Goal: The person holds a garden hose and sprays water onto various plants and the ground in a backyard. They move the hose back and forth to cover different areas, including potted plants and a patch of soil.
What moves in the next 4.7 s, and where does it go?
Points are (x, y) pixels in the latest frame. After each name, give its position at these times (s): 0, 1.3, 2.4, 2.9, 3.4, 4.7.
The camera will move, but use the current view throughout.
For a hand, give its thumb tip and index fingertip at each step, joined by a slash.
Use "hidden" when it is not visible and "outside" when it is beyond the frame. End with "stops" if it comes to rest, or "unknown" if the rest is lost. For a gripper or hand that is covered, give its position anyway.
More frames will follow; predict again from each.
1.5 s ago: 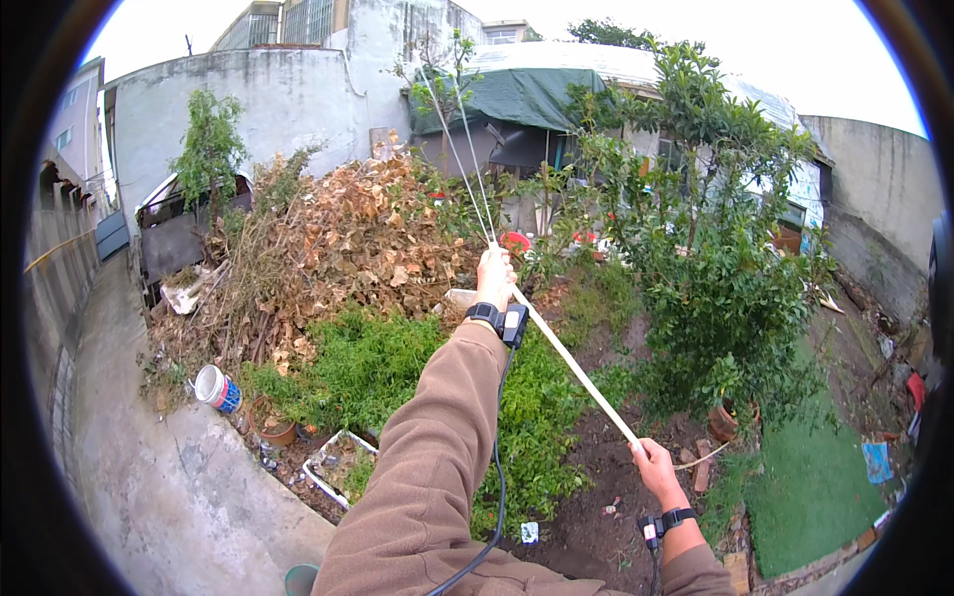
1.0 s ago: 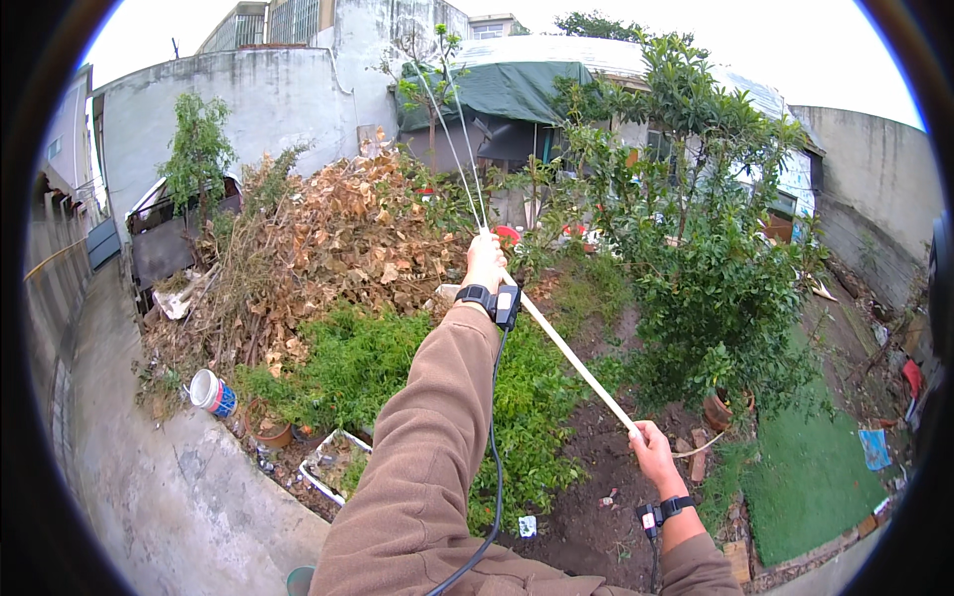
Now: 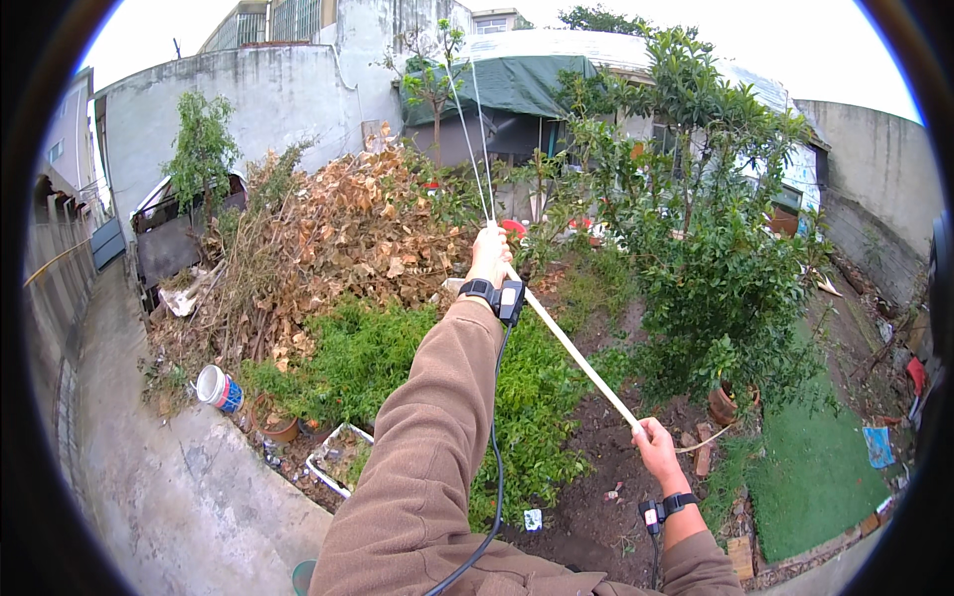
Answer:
white garden hose: (575, 353) (572, 372) (557, 415) (543, 407) (559, 410) (576, 456)
left hand: (492, 225)/(500, 230) (482, 243)/(488, 249) (463, 290)/(471, 294) (460, 290)/(469, 295) (472, 291)/(480, 295) (504, 340)/(512, 347)
right hand: (636, 430)/(637, 431) (634, 441)/(635, 442) (626, 475)/(627, 477) (614, 476)/(615, 476) (624, 475)/(625, 474) (638, 516)/(637, 517)

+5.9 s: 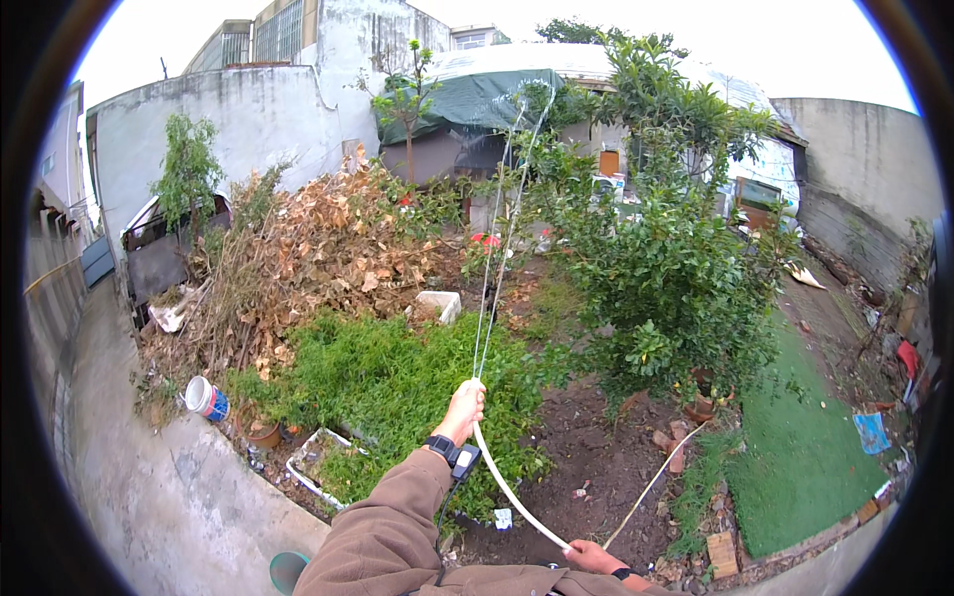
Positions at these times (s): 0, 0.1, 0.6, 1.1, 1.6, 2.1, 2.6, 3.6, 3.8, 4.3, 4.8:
white garden hose: (511, 496) (512, 494) (527, 488) (541, 456) (550, 423) (568, 415) (569, 416) (526, 525) (510, 530) (504, 527) (511, 526)
left hand: (477, 385)/(482, 389) (478, 384)/(482, 389) (492, 374)/(493, 379) (504, 336)/(505, 342) (510, 285)/(513, 291) (525, 275)/(526, 279) (529, 281)/(531, 286) (481, 429)/(483, 432) (450, 441)/(452, 443) (426, 449)/(429, 449) (437, 449)/(441, 448)
right hand: (565, 552)/(567, 554) (566, 552)/(568, 555) (571, 551)/(571, 553) (577, 534)/(574, 535) (588, 506)/(583, 504) (598, 496)/(593, 494) (599, 499)/(594, 497) (583, 570)/(587, 571) (577, 568)/(580, 567) stops

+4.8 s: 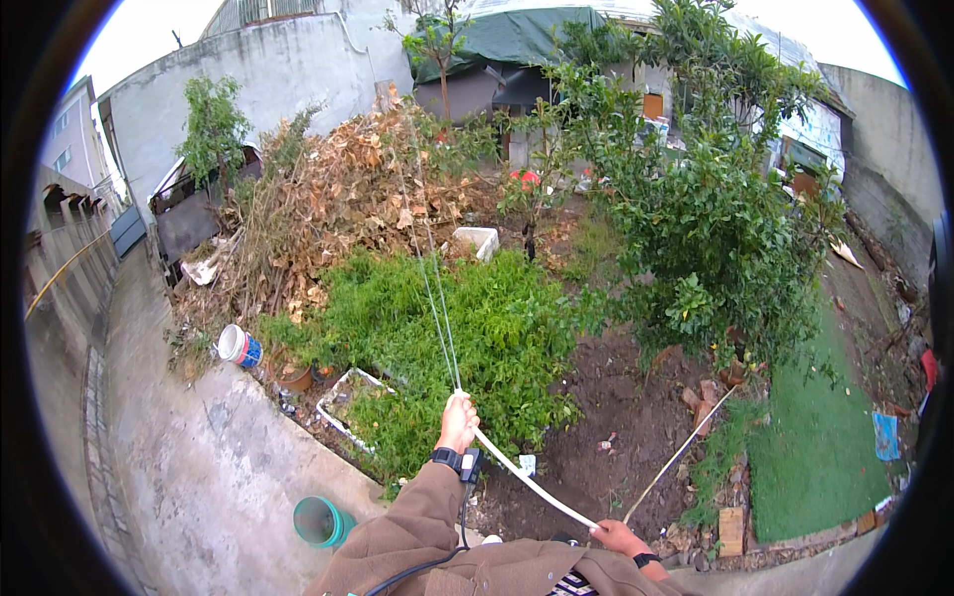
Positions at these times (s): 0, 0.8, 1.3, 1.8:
white garden hose: (531, 483) (554, 486) (537, 494) (518, 470)
left hand: (462, 396)/(466, 395) (526, 380)/(530, 381) (495, 395)/(499, 396) (445, 384)/(448, 383)

